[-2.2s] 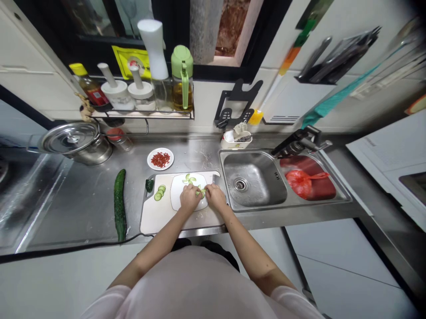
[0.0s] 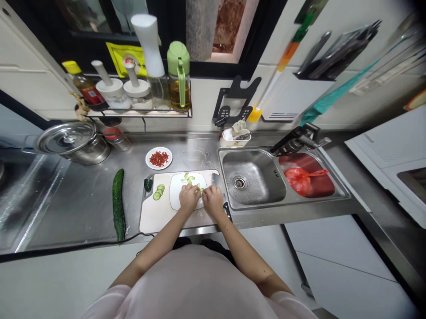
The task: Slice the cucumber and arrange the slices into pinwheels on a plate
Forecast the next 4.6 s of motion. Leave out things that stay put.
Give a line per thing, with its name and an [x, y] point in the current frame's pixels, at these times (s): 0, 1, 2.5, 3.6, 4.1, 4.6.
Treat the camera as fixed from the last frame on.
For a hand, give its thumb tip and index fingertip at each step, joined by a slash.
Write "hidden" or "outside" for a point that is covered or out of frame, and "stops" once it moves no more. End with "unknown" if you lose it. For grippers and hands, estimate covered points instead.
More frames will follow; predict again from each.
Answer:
cut cucumber slice: [156, 196] [156, 196] [156, 196] [158, 194] [167, 191] [184, 194]
left hand: [199, 190]/[199, 190] [188, 190]/[189, 188] [151, 204]/[147, 198] [155, 198]/[154, 194] [168, 191]/[162, 188] [185, 195]/[179, 189]
right hand: [204, 193]/[203, 193] [208, 189]/[206, 187] [219, 197]/[217, 195] [214, 199]/[212, 197] [206, 196]/[203, 194] [190, 193]/[188, 190]

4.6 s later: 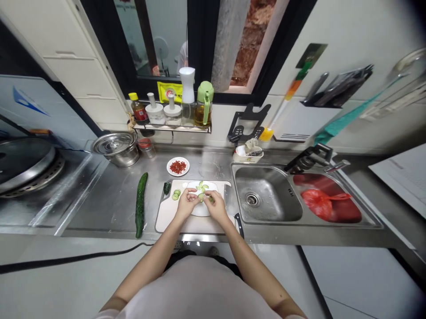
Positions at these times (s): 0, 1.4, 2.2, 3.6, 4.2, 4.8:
left hand: [201, 197]/[195, 192] [198, 196]/[196, 198] [200, 196]/[198, 197] [201, 200]/[197, 200] [199, 206]/[198, 207] [197, 204]/[197, 205]
right hand: [205, 196]/[203, 194] [203, 199]/[199, 196] [202, 198]/[199, 199] [203, 202]/[202, 207] stops

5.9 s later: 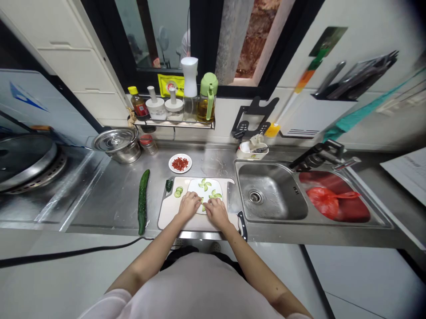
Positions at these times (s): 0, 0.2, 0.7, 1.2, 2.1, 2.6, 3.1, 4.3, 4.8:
cut cucumber slice: [177, 194] [177, 194] [177, 194] [177, 194] [177, 194] [177, 194] [177, 194] [183, 193] [196, 191]
left hand: [200, 201]/[201, 200] [201, 201]/[202, 200] [201, 202]/[201, 201] [200, 204]/[201, 202] [200, 204]/[201, 203] [190, 200]/[191, 195] [184, 203]/[185, 201] [184, 190]/[182, 191] [197, 190]/[195, 188]
right hand: [206, 207]/[203, 205] [206, 208]/[203, 205] [205, 209]/[203, 206] [205, 211]/[201, 207] [205, 211]/[202, 207] [214, 204]/[211, 199] [226, 206]/[223, 200] [222, 199]/[220, 194] [200, 190]/[198, 189]

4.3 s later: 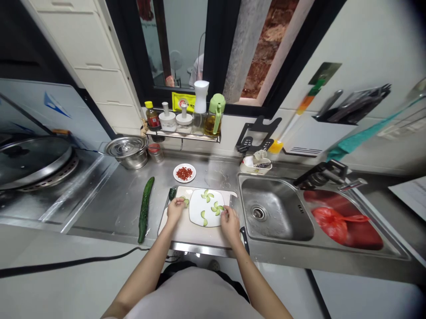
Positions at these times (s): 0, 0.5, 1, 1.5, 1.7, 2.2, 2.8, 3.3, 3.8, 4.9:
cut cucumber slice: [185, 203] [200, 201] [204, 200] [204, 200] [206, 201] [207, 202] [208, 203] [208, 203] [203, 202] [202, 201]
left hand: [187, 200]/[184, 200] [200, 201]/[198, 198] [201, 199]/[202, 198] [202, 200]/[203, 200] [203, 200]/[204, 199] [203, 200]/[205, 199] [203, 202]/[205, 199] [203, 202]/[205, 200] [198, 194]/[203, 200] [199, 205]/[199, 202]
right hand: [224, 213]/[222, 207] [203, 201]/[201, 199] [206, 197]/[205, 200] [208, 198]/[206, 202] [208, 196]/[206, 200] [207, 197]/[204, 199] [208, 198]/[208, 201] [208, 199]/[207, 201] [205, 197]/[205, 201] [205, 202]/[207, 203]

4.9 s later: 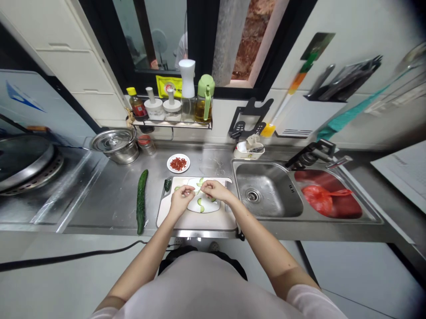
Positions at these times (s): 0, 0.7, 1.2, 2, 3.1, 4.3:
cut cucumber slice: [198, 189] [200, 203] stops
left hand: [195, 192]/[194, 190] [195, 204]/[197, 204] [195, 204]/[197, 205] [198, 203]/[197, 204] [199, 202]/[197, 204] [176, 196]/[175, 196]
right hand: [200, 189]/[202, 190] [206, 200]/[204, 201] [206, 202]/[204, 202] [208, 201]/[207, 201] [208, 202]/[206, 203] [232, 198]/[229, 197]

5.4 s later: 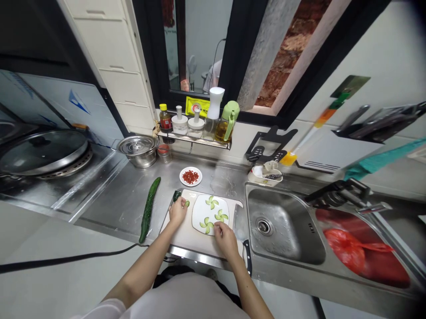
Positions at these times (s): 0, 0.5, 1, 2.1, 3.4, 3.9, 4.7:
cut cucumber slice: [186, 204] [200, 221] [204, 217] [203, 213] [202, 206] [201, 208] [200, 212]
left hand: [185, 204]/[185, 202] [198, 220]/[197, 215] [205, 218]/[203, 209] [205, 216]/[203, 215] [203, 210]/[201, 201] [201, 211]/[200, 203] [197, 207]/[200, 202]
right hand: [218, 227]/[213, 226] [211, 223]/[208, 220] [209, 216]/[207, 217] [212, 217]/[206, 215] [205, 211]/[204, 212] [204, 213]/[202, 213] [203, 209]/[202, 210]

